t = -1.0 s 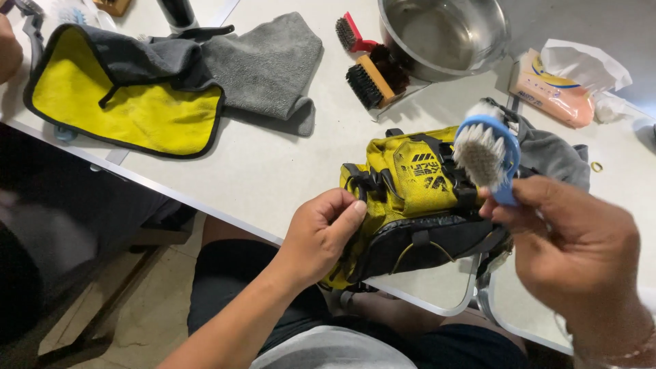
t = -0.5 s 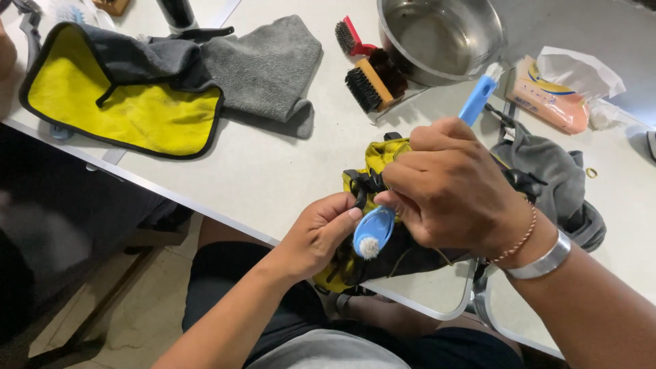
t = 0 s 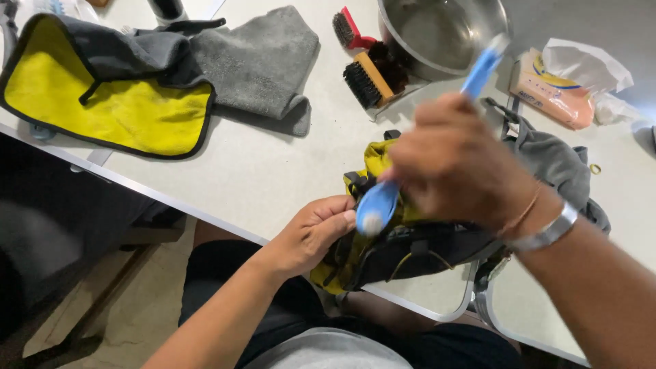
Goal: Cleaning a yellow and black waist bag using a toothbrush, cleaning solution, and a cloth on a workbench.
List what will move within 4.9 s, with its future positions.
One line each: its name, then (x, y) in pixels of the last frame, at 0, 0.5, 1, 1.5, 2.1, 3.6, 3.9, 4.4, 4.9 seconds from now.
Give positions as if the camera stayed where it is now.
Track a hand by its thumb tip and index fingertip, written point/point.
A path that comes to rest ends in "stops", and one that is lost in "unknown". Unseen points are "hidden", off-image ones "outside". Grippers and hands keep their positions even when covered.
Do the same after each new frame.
yellow and black waist bag: (422, 225) (423, 215) (417, 240) (412, 244) (416, 215) (448, 213) (439, 213) (453, 216) (469, 221)
blue long-handled brush: (433, 141) (454, 113) (430, 146) (415, 150) (445, 109) (534, 306) (542, 309) (571, 239) (605, 302)
left hand: (354, 213)/(338, 231) (354, 215)/(339, 230) (352, 214)/(339, 229) (352, 204)/(339, 222) (350, 208)/(336, 225) (375, 206)/(363, 226) (353, 199)/(348, 219) (404, 185)/(374, 161) (372, 220)/(379, 167)
right hand: (377, 176)/(419, 184) (388, 158)/(431, 180) (391, 162)/(418, 187) (373, 168)/(410, 192) (393, 148)/(402, 171) (510, 295)/(509, 281) (518, 295)/(515, 280) (555, 199)/(532, 194) (563, 290)/(560, 260)

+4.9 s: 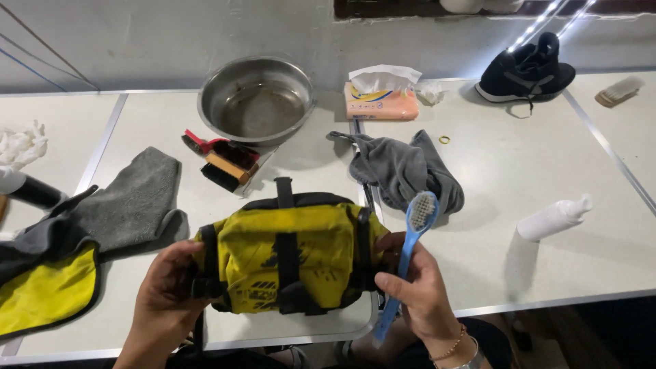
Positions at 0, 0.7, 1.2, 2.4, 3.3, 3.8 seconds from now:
yellow and black waist bag: (287, 254) (303, 284) (301, 284) (276, 268) (299, 282) (299, 278)
blue long-handled brush: (403, 266) (398, 284) (401, 274) (483, 248) stops
left hand: (217, 291)/(199, 250) (330, 326)/(317, 267) (305, 302)/(308, 251) (346, 334)/(362, 299) (353, 288)/(365, 235) (354, 292)/(338, 284)
right hand: (378, 271)/(378, 246) (377, 280)/(369, 259) (374, 284)/(369, 257) (477, 252)/(476, 241) (377, 288)/(381, 271) (382, 297)/(387, 287)

